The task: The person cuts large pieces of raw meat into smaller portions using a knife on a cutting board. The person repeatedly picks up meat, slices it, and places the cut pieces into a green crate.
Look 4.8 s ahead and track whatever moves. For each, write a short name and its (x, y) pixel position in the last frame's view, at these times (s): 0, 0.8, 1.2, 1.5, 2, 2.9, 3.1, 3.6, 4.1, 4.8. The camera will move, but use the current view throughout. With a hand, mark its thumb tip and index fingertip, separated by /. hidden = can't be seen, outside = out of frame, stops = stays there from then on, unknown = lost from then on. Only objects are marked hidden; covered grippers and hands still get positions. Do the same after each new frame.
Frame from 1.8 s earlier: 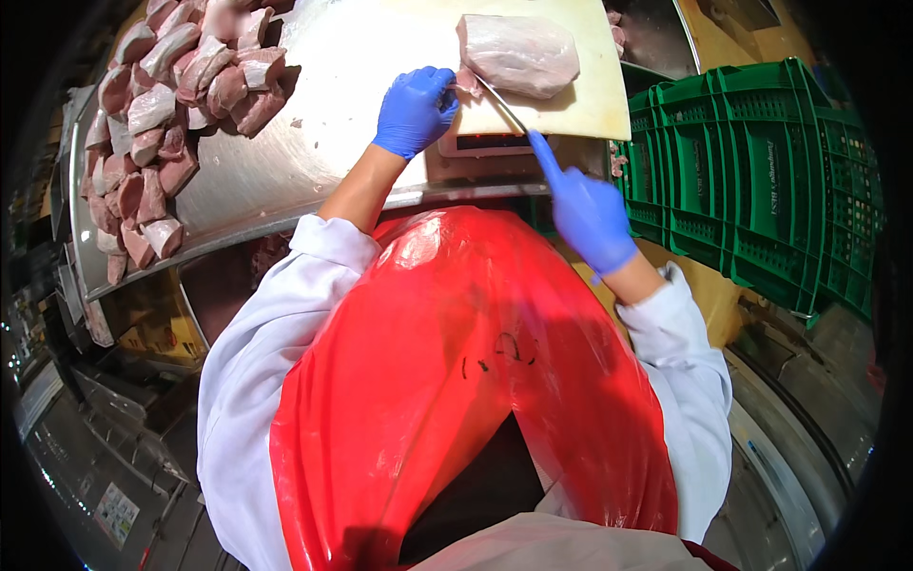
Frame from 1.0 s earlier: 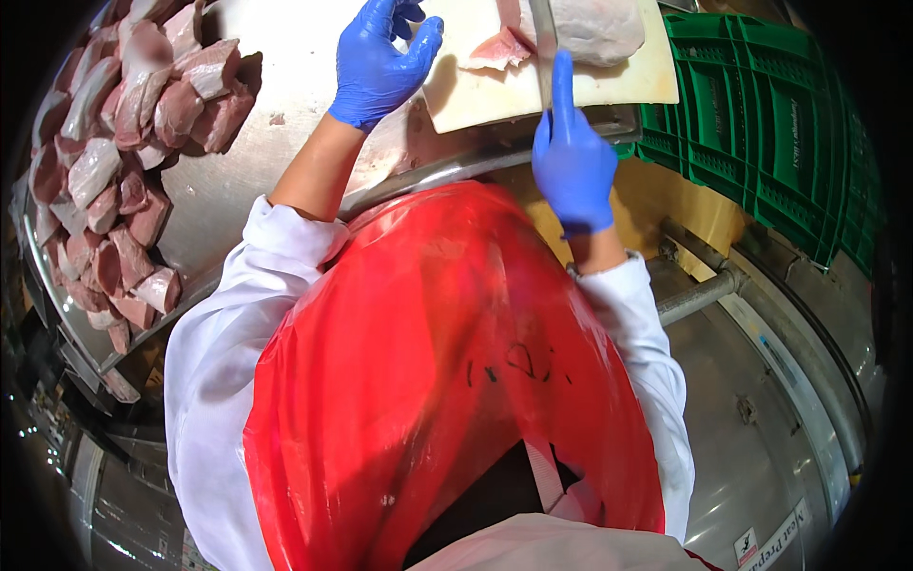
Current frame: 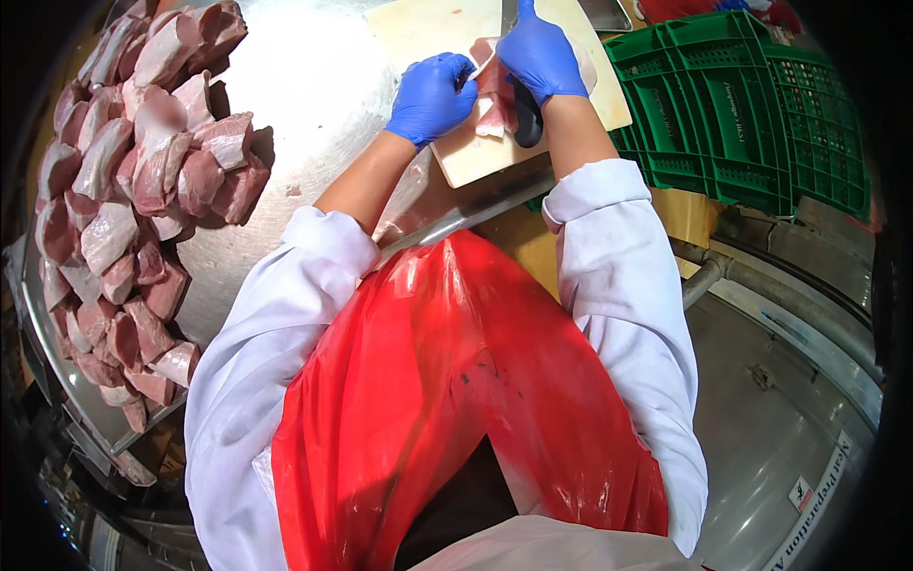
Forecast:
large black-handled knife: (514, 36) (559, 72) (517, 51) (520, 98) (553, 135) (600, 170) (621, 186) (683, 168) (682, 189) (592, 113)
triangular pink meat scrap: (492, 120) (492, 120) (492, 120) (492, 120) (492, 120) (492, 120) (511, 106) hidden hidden hidden
thin fatty meat slice: (481, 60) (476, 68) (485, 65) (483, 70) (475, 71) (421, 74) hidden hidden hidden hidden
left hand: (471, 82)/(467, 74) (476, 48)/(466, 49) (471, 44)/(467, 49) (470, 43)/(463, 45) (453, 43)/(447, 43) (359, 44)/(352, 44) (470, 66)/(451, 38) (581, 21)/(562, 0) (571, 72)/(572, 10) (361, 68)/(325, 60)
right hand: (510, 33)/(526, 4) (546, 73)/(562, 35) (500, 47)/(506, 44) (521, 107)/(522, 68) (595, 186)/(563, 124) (648, 212)/(614, 172) (653, 218)/(633, 175) (678, 197)/(695, 156) (674, 212)/(694, 179) (594, 136)/(602, 87)

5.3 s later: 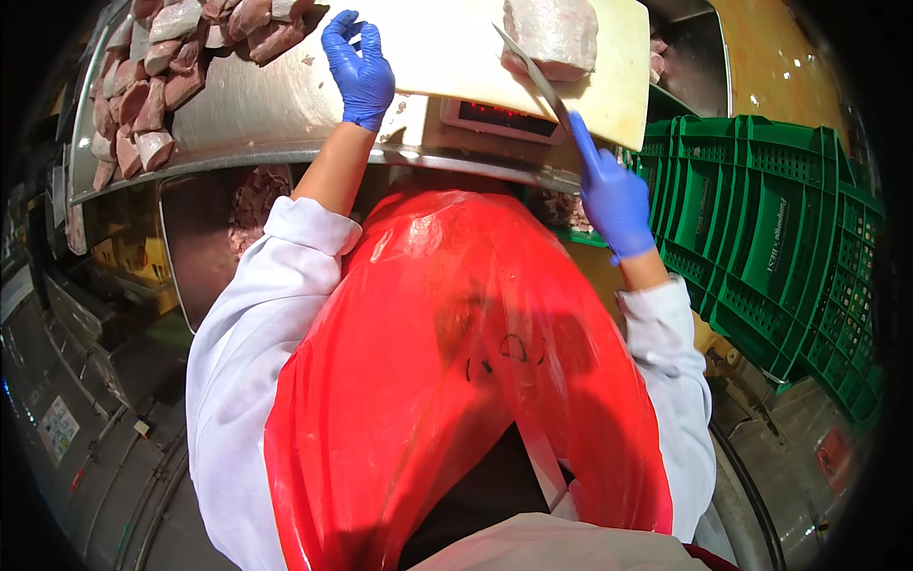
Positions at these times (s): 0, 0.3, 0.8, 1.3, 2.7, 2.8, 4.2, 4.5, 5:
large black-handled knife: (561, 111) (607, 126) (514, 49) (649, 206) (630, 144) (633, 144) (655, 119) (630, 129) (622, 50)
rounded pork chunk with fat cap: (551, 34) (551, 34) (551, 34) (551, 34) (551, 34) (551, 34) outside (549, 44) (549, 44)
left hand: (370, 27)/(353, 14) (519, 57)/(493, 52) (500, 57)/(492, 57) outside outside outside outside outside (480, 12)/outside
right hand: (597, 170)/(571, 115) (614, 178)/(624, 122) (553, 109)/(524, 50) (661, 251)/(661, 207) (609, 149)/(637, 135) (611, 148)/(640, 134) (630, 122)/(649, 111) (604, 135)/(627, 118) (600, 56)/(617, 39)

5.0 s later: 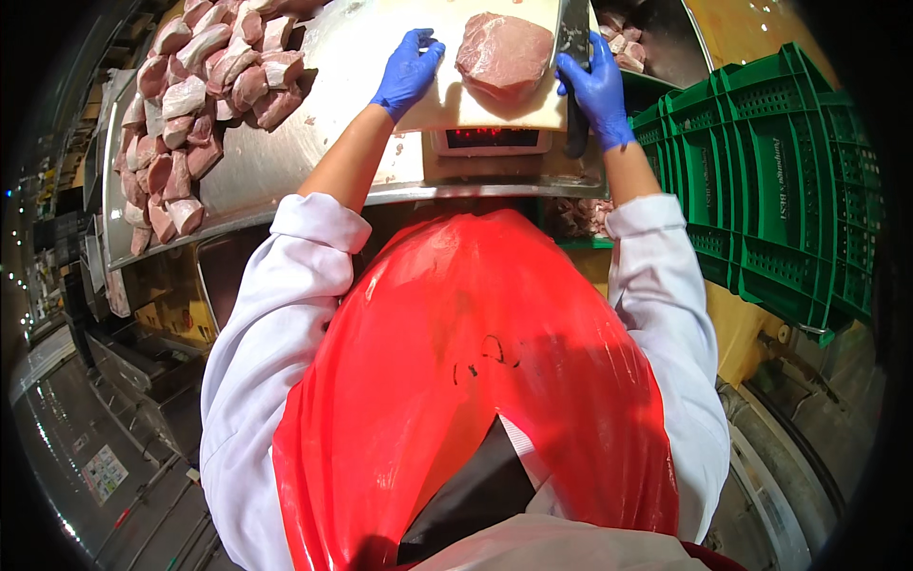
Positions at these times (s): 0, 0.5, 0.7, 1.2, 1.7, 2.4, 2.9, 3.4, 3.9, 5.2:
large black-handled knife: (573, 43) (551, 70) (604, 66) (599, 57) (525, 143) (494, 51) (563, 148) (682, 181) (637, 186) (562, 105)
rounded pork chunk with fat cap: (504, 56) (509, 56) (518, 71) (533, 71) (522, 61) (522, 61) (522, 61) (522, 61) (546, 76) (535, 76)
small meat scrap: hidden hidden hidden hidden hidden (482, 72) (440, 76) (649, 70) hidden hidden
left hand: (443, 47)/(429, 34) (492, 33)/(496, 28) (464, 68)/(461, 76) (484, 71)/(479, 53) (412, 51)/(406, 45) (477, 76)/(471, 76) (444, 75)/(436, 74) (632, 89)/(609, 46) (520, 95)/(560, 28) (486, 96)/(481, 93)
right hand: (555, 55)/(567, 35) (531, 72)/(550, 61) (584, 66)/(597, 57) (583, 65)/(593, 53) (540, 192)/(542, 138) (508, 81)/(507, 27) (618, 204)/(577, 148) (658, 210)/(705, 176) (617, 209)/(656, 175) (553, 144)/(578, 103)

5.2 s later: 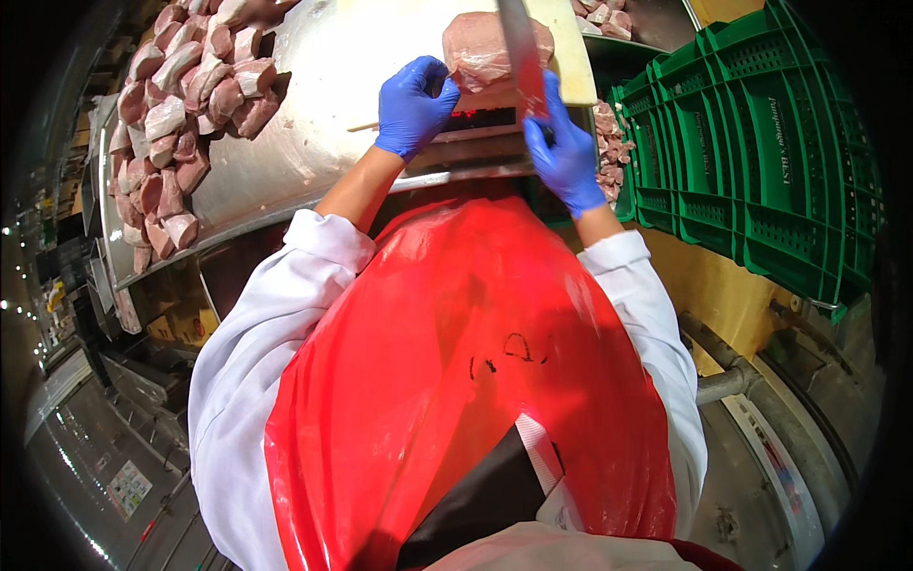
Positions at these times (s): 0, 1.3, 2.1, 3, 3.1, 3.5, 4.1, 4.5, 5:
large black-handled knife: (529, 79) (529, 172) (458, 68) (630, 215) (640, 225) (647, 189) (480, 66) (455, 125) (509, 187)
rounded pork chunk with fat cap: (494, 51) (494, 51) (494, 51) (494, 51) (497, 62) (472, 54) (462, 64) stops
narrow pink meat strip: (456, 80) (417, 56) (447, 98) (617, 88) hidden hidden hidden hidden hidden
left hand: (450, 80)/(444, 78) (390, 41)/(388, 34) (445, 92)/(434, 87) (517, 69)/(601, 39) (479, 81)/(558, 68) (473, 28)/(429, 27) (350, 28)/(331, 5) (351, 17)/outside (447, 74)/(436, 68)
right hand: (526, 121)/(544, 74) (566, 229)/(544, 170) (491, 117)/(474, 63) (611, 248)/(649, 215) (619, 255)/(659, 225) (631, 218)/(670, 184) (473, 92)/(506, 43) (448, 159)/(475, 115) (481, 217)/(535, 183)

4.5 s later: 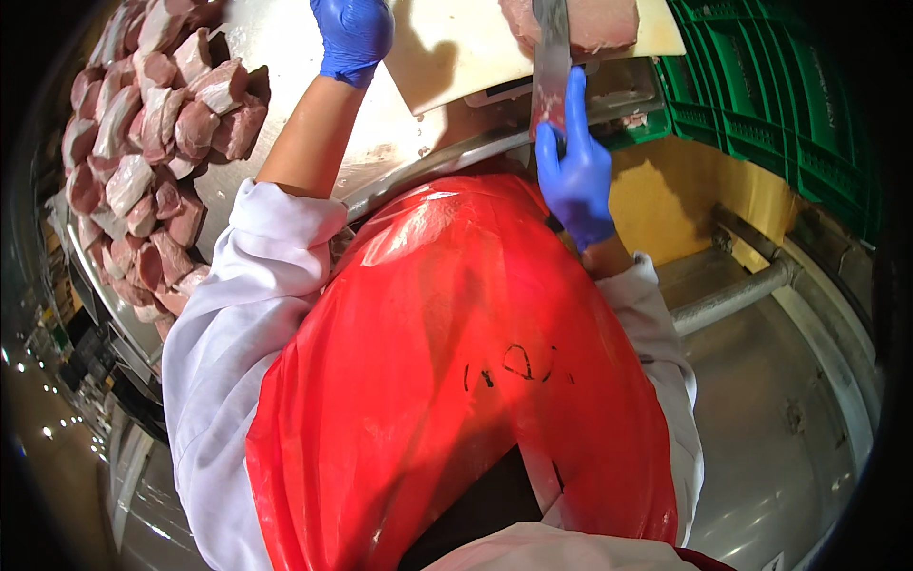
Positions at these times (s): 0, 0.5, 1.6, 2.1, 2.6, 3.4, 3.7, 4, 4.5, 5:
large black-handled knife: (551, 86) (625, 153) (527, 16) (656, 178) (735, 191) (751, 125) (719, 104) (693, 56) (621, 63) (640, 104)
rounded pork chunk with fat cap: (571, 21) (571, 21) (571, 21) (571, 21) (588, 7) hidden hidden hidden hidden hidden
left hand: outside (533, 24)/(518, 17) outside/(469, 0) unknown
right hand: (548, 127)/(577, 73) (599, 190)/(653, 148) (534, 17)/outside (628, 207)/(692, 170) (718, 201)/(753, 185) (741, 147)/(771, 127) (706, 128)/(738, 97) (678, 90)/(715, 48) (600, 120)/(635, 75) (626, 150)/(672, 103)

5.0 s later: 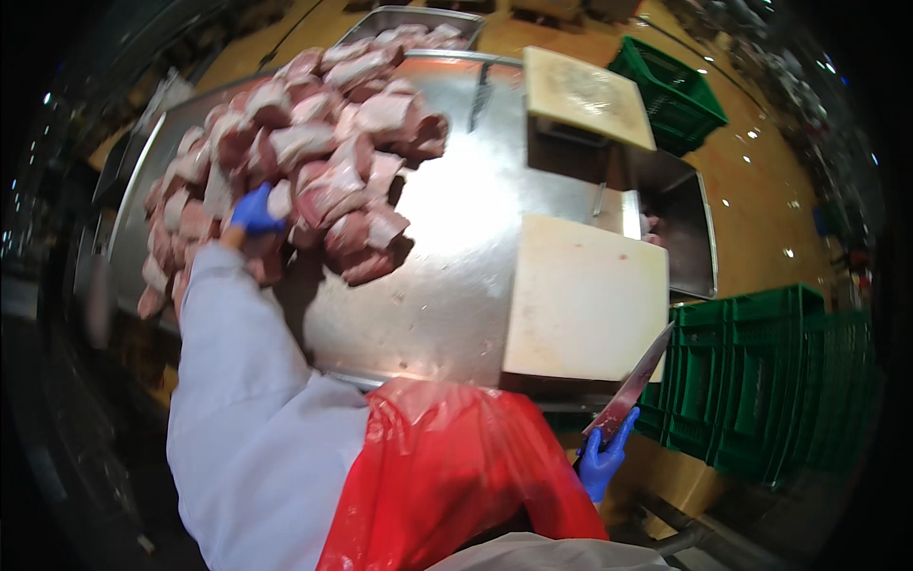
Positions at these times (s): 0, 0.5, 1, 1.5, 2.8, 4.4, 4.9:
large black-handled knife: (618, 407) (662, 391) (669, 413) (625, 356) (597, 339) (693, 420) (622, 327)
oblong pork chunk with white fat: (274, 204) (597, 321) (611, 335) (611, 335) (611, 335) (611, 335) (600, 329)
left hand: (285, 221)/(273, 190) (579, 340)/(600, 299) (623, 193)/(604, 126) (540, 185)/(524, 144) (561, 336)/(553, 328) (634, 299)/(628, 291) (579, 278)/(577, 267)
right hand: (597, 431)/(636, 409) (645, 406)/(682, 386) (653, 427)/(671, 412) (613, 374)/(643, 339) (594, 362)/(610, 327) (674, 438)/(708, 415) (609, 343)/(639, 314)

